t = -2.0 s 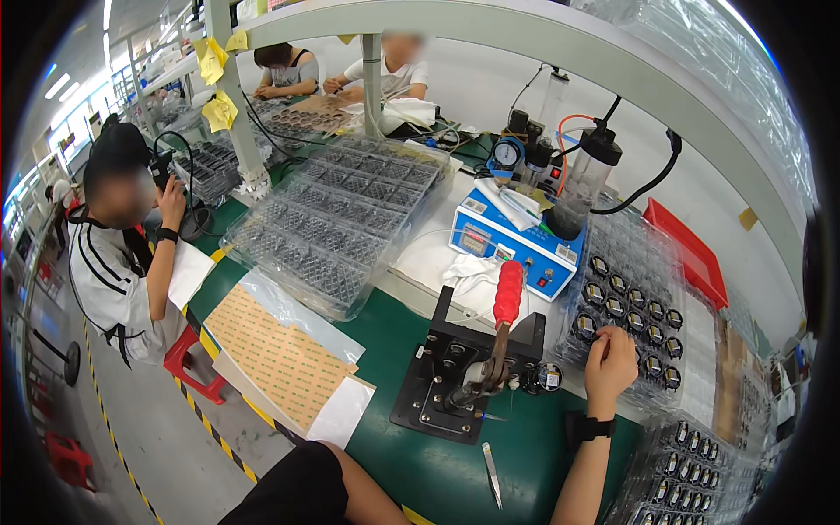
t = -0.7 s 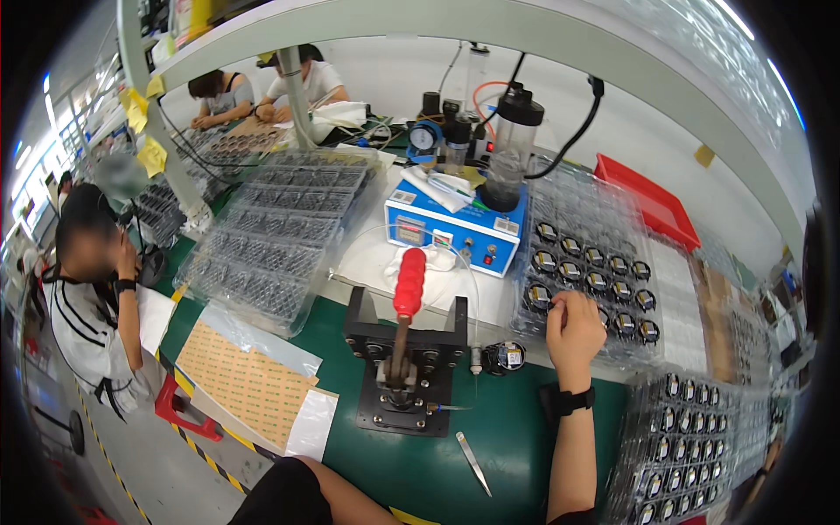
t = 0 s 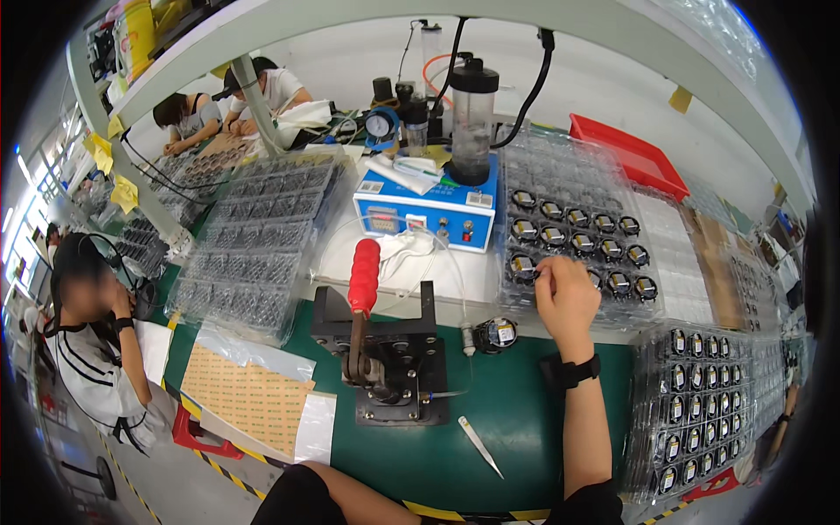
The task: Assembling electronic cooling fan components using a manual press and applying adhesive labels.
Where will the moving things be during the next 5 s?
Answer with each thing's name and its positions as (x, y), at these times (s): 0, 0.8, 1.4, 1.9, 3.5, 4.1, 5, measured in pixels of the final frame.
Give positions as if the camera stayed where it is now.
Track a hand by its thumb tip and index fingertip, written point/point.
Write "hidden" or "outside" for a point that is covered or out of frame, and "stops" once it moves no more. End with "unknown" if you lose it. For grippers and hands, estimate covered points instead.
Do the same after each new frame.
left hand: outside outside (355, 505)/(374, 497) (241, 323)/(237, 298) (273, 456)/(278, 447) (319, 440)/(329, 431) (673, 406)/(629, 366)
right hand: (548, 267)/(545, 268) (548, 328)/(534, 325) (567, 381)/(555, 386) (574, 353)/(563, 353) unknown

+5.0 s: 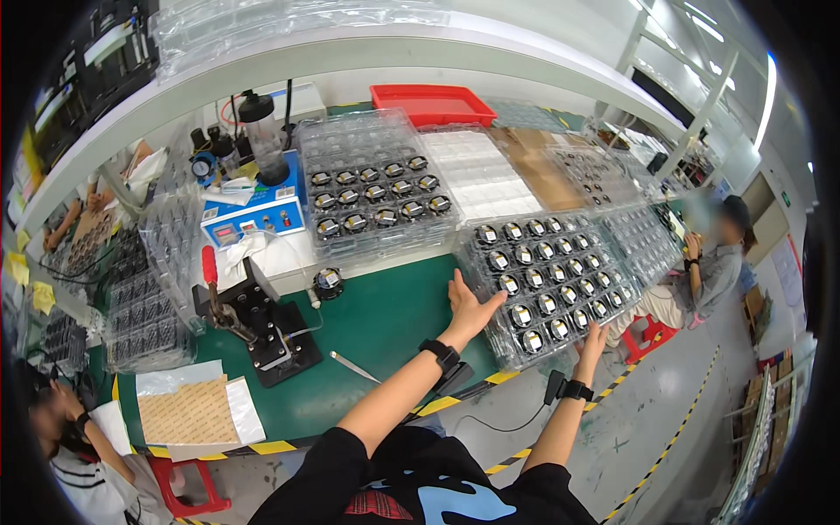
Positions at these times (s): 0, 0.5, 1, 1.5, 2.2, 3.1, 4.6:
clear tray stack filled with fans: (549, 282) (550, 295) (545, 301) (527, 316) (511, 309) stops
left hand: (505, 293)/(456, 276) (510, 316)/(465, 290) (507, 333)/(465, 300) (480, 356)/(440, 321) (424, 437)/(413, 387) (288, 419)/(297, 416) (271, 419)/(275, 413)
right hand: (596, 321)/(605, 319) (531, 278)/(537, 274) (537, 290)/(540, 285) (545, 312)/(548, 307) (569, 389)/(566, 378) (386, 435)/(385, 431) (359, 388)/(368, 393)

